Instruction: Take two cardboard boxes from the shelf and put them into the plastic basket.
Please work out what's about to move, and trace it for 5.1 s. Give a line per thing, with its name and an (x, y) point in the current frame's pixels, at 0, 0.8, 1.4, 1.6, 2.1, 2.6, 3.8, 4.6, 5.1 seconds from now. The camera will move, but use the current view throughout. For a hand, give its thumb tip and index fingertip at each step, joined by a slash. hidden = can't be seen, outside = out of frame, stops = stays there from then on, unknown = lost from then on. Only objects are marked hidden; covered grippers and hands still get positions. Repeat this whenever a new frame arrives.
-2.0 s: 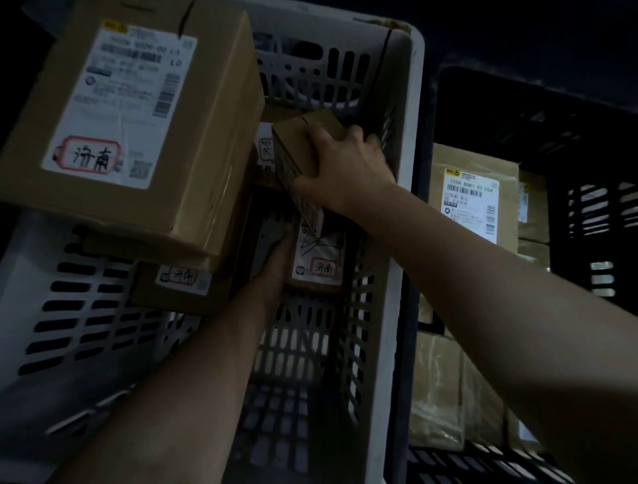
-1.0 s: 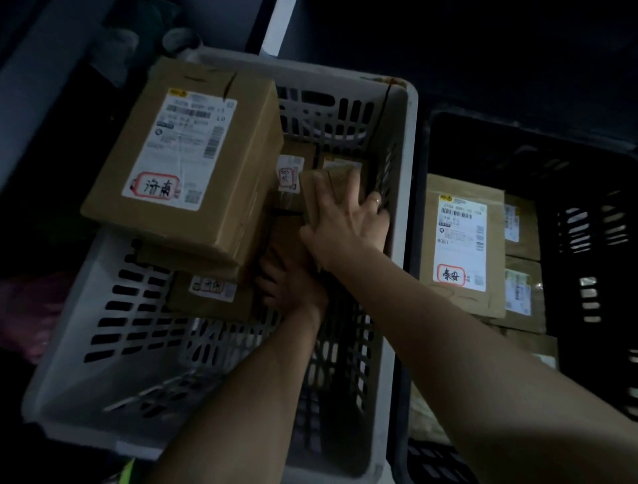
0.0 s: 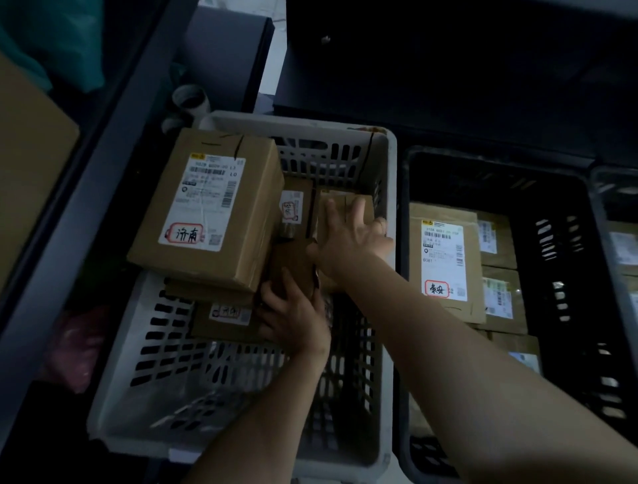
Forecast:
small taped cardboard box: (345, 228) (341, 253) (342, 279) stops
small taped cardboard box: (294, 267) (292, 281) (296, 281) (298, 277) stops
large cardboard box with shipping label: (209, 208) (209, 208) (209, 208) (209, 208) (209, 208) (209, 194) (331, 325) (312, 369) (312, 358)
left hand: (322, 294)/(288, 274) (328, 304)/(314, 274) (306, 310)/(306, 264) (305, 307)/(309, 259) (311, 298)/(314, 258) (263, 220)/(272, 184) (307, 328)/(267, 276) (297, 358)/(274, 308) (295, 332)/(294, 319)
right hand: (310, 244)/(332, 195) (304, 269)/(341, 225) (324, 299)/(337, 258) (327, 292)/(339, 259) (324, 294)/(341, 259) (287, 190)/(288, 205) (391, 322)/(390, 294) (330, 358)/(341, 331) (313, 342)/(325, 333)

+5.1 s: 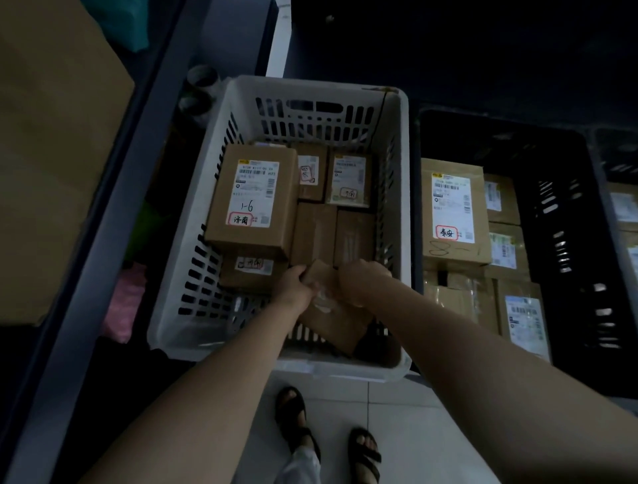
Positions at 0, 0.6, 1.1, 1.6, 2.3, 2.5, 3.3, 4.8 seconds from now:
large cardboard box with shipping label: (334, 306) (327, 302) (340, 285) (357, 299) (348, 310) (346, 312) (344, 322) (344, 322)
cardboard box with label marked 1-6: (253, 200) (253, 200) (253, 200) (253, 200) (253, 200) (253, 200) (259, 191) (244, 282)
left hand: (318, 281)/(316, 272) (296, 274)/(303, 283) (275, 254)/(278, 247) (320, 282)/(336, 292) (295, 282)/(305, 281) (295, 278)/(305, 277) (244, 228)/(222, 223) (207, 251)/(188, 255)
right hand: (336, 287)/(345, 282) (317, 334)/(305, 260) (300, 298)/(322, 205) (327, 285)/(373, 243) (336, 299)/(332, 260) (319, 279)/(321, 251) (273, 209)/(283, 208) (248, 255)/(281, 260)

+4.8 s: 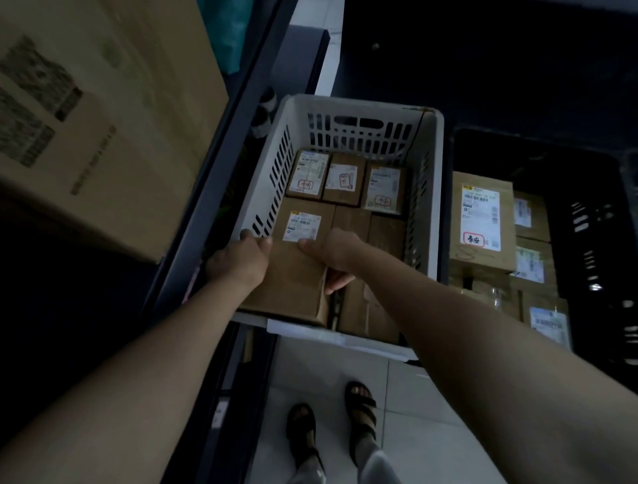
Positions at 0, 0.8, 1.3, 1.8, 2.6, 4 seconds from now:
cardboard box with label marked 1-6: (291, 261) (296, 262) (290, 293) (282, 313) stops
left hand: (264, 233)/(246, 237) (274, 233)/(269, 240) (280, 234)/(275, 253) (290, 223)/(287, 231) (285, 249)/(299, 222) (280, 259)/(305, 210)
right hand: (297, 239)/(321, 249) (308, 238)/(322, 252) (310, 249)/(314, 249) (332, 229)/(334, 235) (316, 265)/(302, 237) (320, 208)/(322, 191)

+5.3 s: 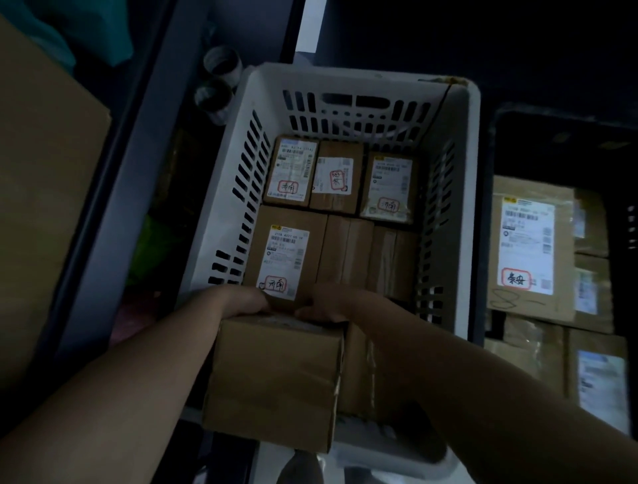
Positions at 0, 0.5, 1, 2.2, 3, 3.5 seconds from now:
cardboard box with label marked 1-6: (276, 379) (284, 377) (291, 376) (299, 326) (393, 252) (392, 250)
left hand: (274, 308)/(279, 306) (267, 313)/(271, 312) (269, 307)/(268, 300) (281, 245)/(261, 265) (370, 264)/(328, 212) (367, 262)/(360, 236)
right hand: (291, 311)/(295, 296) (301, 294)/(305, 289) (299, 296)/(300, 285) (311, 251)/(335, 211) (399, 289)/(402, 274) (381, 279)/(379, 226)

